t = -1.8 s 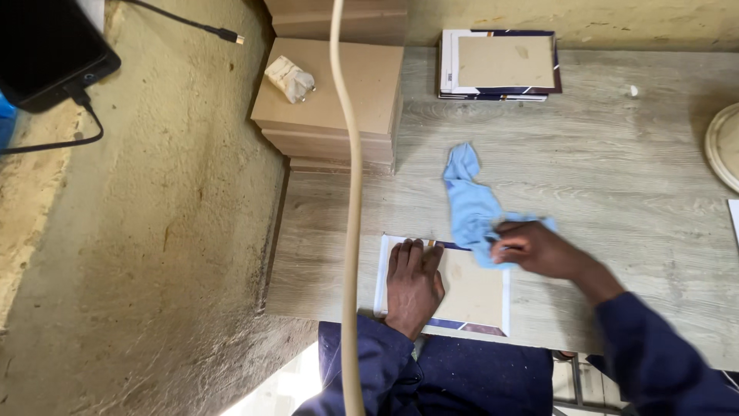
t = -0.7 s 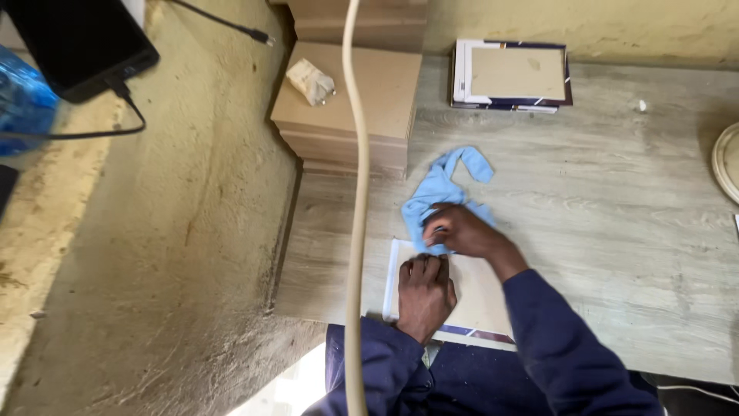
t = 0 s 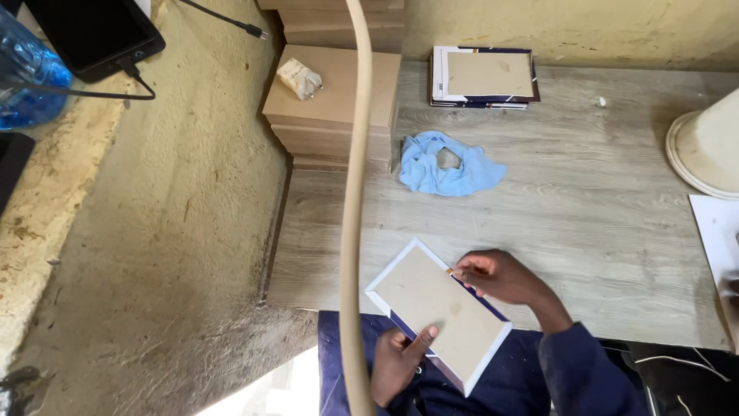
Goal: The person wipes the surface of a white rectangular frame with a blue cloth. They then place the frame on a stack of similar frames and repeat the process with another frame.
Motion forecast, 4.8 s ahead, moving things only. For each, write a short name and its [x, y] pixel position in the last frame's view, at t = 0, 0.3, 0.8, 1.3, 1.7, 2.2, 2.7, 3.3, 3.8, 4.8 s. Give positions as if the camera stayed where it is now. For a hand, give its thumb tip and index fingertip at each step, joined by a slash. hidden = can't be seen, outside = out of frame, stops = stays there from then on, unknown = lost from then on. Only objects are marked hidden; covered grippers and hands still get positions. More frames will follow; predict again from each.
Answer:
blue cloth: [450, 169] [450, 169] [450, 169] [450, 169] [450, 169] [450, 169] [450, 169] [450, 169] [450, 169] [436, 207]
white-edged cardboard cover panel: [439, 317] [443, 291] [436, 311] [435, 314] [449, 321] [450, 320] [454, 317] [442, 286] [441, 292] [438, 303]
left hand: [437, 336]/[412, 359] [413, 294]/[416, 264] [401, 271]/[407, 265] [399, 271]/[405, 272] [412, 276]/[411, 274] [407, 277]/[413, 266] [412, 284]/[415, 280] [406, 232]/[411, 229] [436, 258]/[427, 229] [426, 269]/[425, 249]
right hand: [456, 279]/[452, 284] [478, 271]/[462, 252] [481, 267]/[478, 254] [484, 272]/[476, 267] [492, 274]/[488, 274] [498, 277]/[494, 279] [507, 278]/[504, 283] [471, 235]/[468, 233] [442, 264]/[452, 249] [479, 260]/[474, 267]

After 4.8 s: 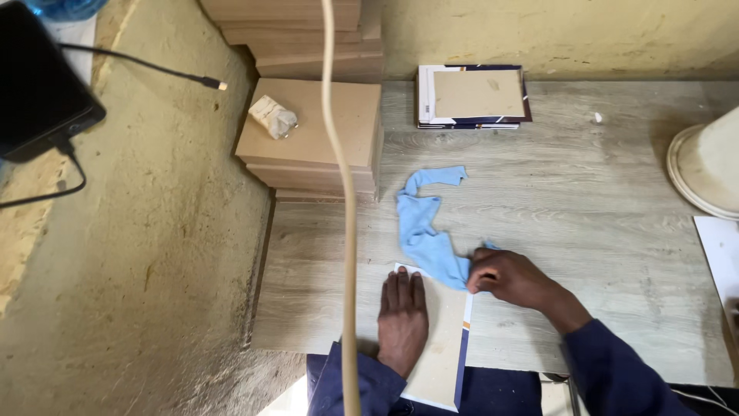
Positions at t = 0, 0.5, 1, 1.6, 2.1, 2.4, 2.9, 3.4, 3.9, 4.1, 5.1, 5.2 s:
blue cloth: [427, 235] [393, 212] [402, 208] [402, 208] [402, 208] [402, 208] [402, 208] [402, 208] [402, 208] [402, 208] [423, 234] [426, 235]
white-edged cardboard cover panel: [432, 339] [433, 336] [444, 363] [438, 359] [438, 356] [434, 351] [446, 358] [451, 362] [439, 349] [432, 324] [435, 328] [439, 330]
left hand: [418, 301]/[417, 280] [428, 306]/[430, 292] [454, 390]/[446, 388] [399, 339]/[386, 349] [399, 335]/[395, 326] [399, 317]/[396, 308] [405, 328]/[403, 313] [409, 323]/[412, 332] [404, 300]/[411, 303] [400, 267]/[405, 268] [421, 300]/[420, 275] [422, 300]/[421, 276]
right hand: [474, 290]/[469, 298] [403, 258]/[397, 268] [456, 335]/[480, 324] [475, 317]/[470, 300] [476, 317]/[480, 303] [492, 318]/[483, 300] [497, 313]/[493, 318] [507, 314]/[504, 321] [488, 310]/[475, 305] [464, 275]/[461, 269] [450, 277]/[454, 282] [448, 272]/[455, 279]

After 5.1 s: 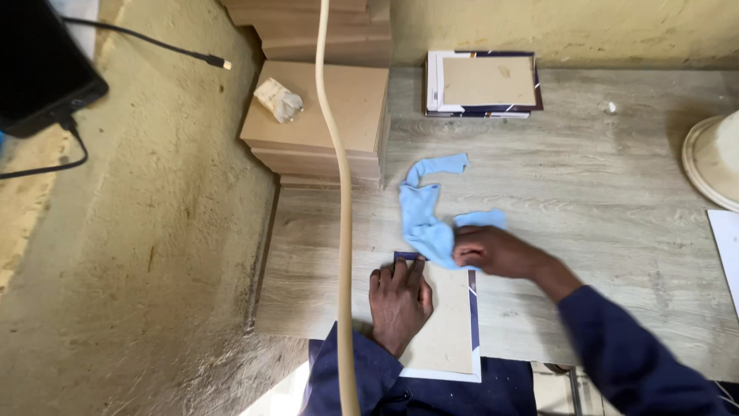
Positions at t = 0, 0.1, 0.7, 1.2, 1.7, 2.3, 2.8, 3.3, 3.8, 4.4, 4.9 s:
blue cloth: [427, 222] [430, 223] [415, 221] [391, 220] stops
white-edged cardboard cover panel: [436, 317] [441, 318] [439, 316] [439, 320] [611, 259] [479, 86] [487, 90] [484, 79] [484, 83] [482, 75] [481, 82]
left hand: [424, 288]/[423, 263] [424, 288]/[425, 264] [425, 287]/[419, 271] [416, 302]/[400, 277] [409, 296]/[408, 288] [410, 296]/[411, 294] [409, 293]/[412, 292] [406, 295]/[411, 293] [463, 125]/[444, 113] [463, 116]/[430, 84] [460, 108]/[441, 72]
right hand: [453, 265]/[458, 271] [452, 261]/[459, 268] [441, 261]/[439, 265] [510, 324]/[519, 349] [622, 303]/[620, 321] [473, 135]/[460, 107] [491, 134]/[472, 103] [492, 118]/[468, 92] [552, 72]/[550, 69] [501, 127]/[538, 81] [496, 112]/[533, 80]

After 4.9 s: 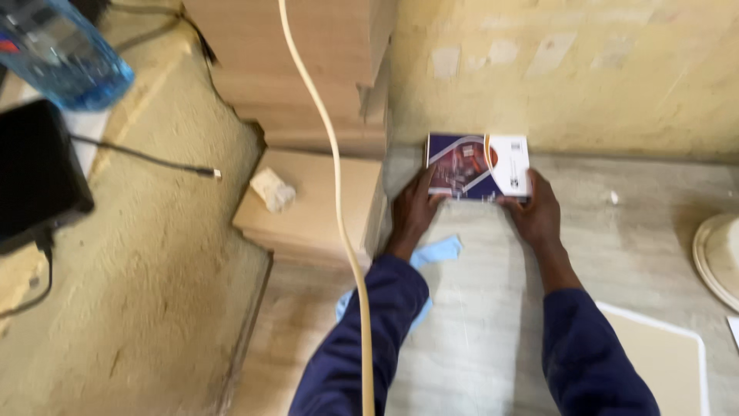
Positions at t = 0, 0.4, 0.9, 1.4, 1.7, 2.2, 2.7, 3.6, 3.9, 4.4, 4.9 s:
blue cloth: [423, 283] [423, 283] [423, 283] [423, 283] [423, 283] [423, 283] [423, 283] [423, 283] [423, 283] [423, 283] [414, 313]
white-edged cardboard cover panel: [658, 365] [658, 365] [658, 365] [658, 365] [649, 387] outside outside [424, 413] [428, 410] [431, 414] outside
left hand: [457, 190]/[439, 155] [453, 178]/[441, 162] [453, 196]/[434, 176] outside outside [451, 414]/[453, 393] [392, 392]/[379, 375] [406, 393]/[400, 354] [413, 406]/[413, 366] stops
right hand: [493, 195]/[531, 165] [520, 174]/[530, 180] [543, 198]/[562, 194] outside outside outside [469, 401]/[470, 387] [416, 399]/[420, 378] [419, 397]/[449, 365] [437, 369]/[446, 366] [466, 372]/[453, 377]

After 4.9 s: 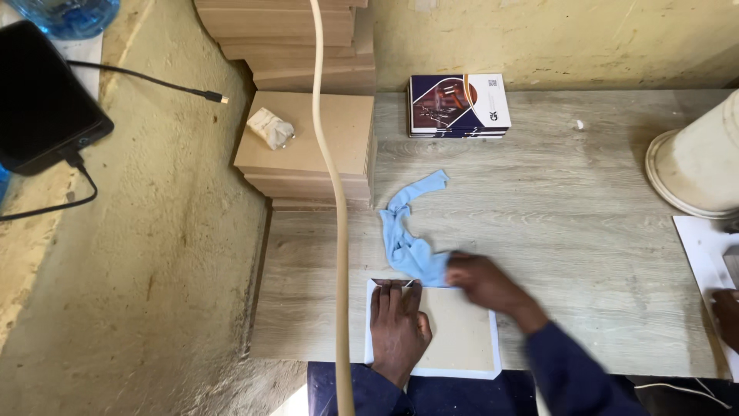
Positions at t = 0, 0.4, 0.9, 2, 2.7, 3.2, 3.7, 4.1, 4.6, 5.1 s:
blue cloth: [410, 245] [390, 238] [370, 230] [370, 230] [370, 230] [370, 230] [367, 224] [425, 241] [381, 220] [382, 229]
white-edged cardboard cover panel: [435, 329] [433, 329] [439, 330] [433, 308] [431, 315] [431, 314] [435, 320] [435, 319] [435, 317] [446, 360]
left hand: [416, 322]/[417, 288] [420, 320]/[414, 298] [421, 392]/[438, 383] [392, 281]/[383, 270] [418, 307]/[416, 280] [417, 311]/[410, 274] [416, 309]/[412, 284] [414, 310]/[416, 274] [421, 311]/[414, 283] [445, 392]/[447, 384]
right hand: [460, 290]/[450, 295] [419, 284]/[420, 287] [460, 283]/[469, 287] [447, 289]/[470, 273] [425, 301]/[426, 297] [432, 315]/[444, 273] [386, 265]/[360, 260] [484, 287]/[483, 288] [404, 275]/[400, 275] [454, 315]/[468, 324]

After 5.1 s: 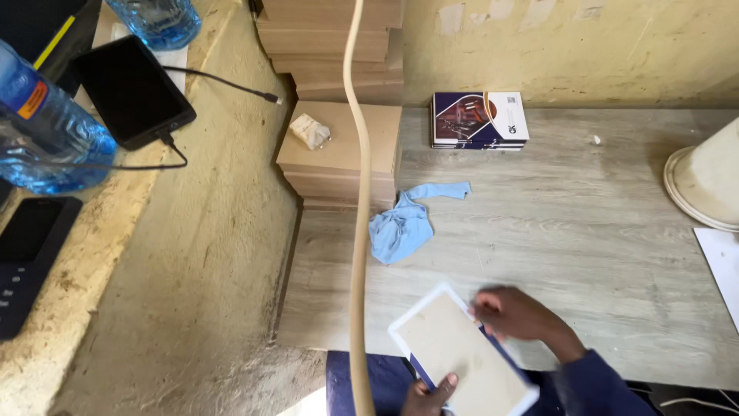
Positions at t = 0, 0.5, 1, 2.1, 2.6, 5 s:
white-edged cardboard cover panel: [462, 356] [456, 342] [457, 348] [455, 349] [448, 360] [463, 352]
left hand: [460, 384]/[463, 379] [420, 303]/[435, 307] [418, 307]/[422, 302] [417, 305]/[417, 292] [418, 308]/[422, 302] [472, 410]/[518, 411]
right hand: [471, 313]/[485, 322] [496, 306]/[477, 293] [493, 304]/[496, 298] [499, 302]/[495, 304] [501, 320]/[488, 321] [447, 315]/[462, 309]

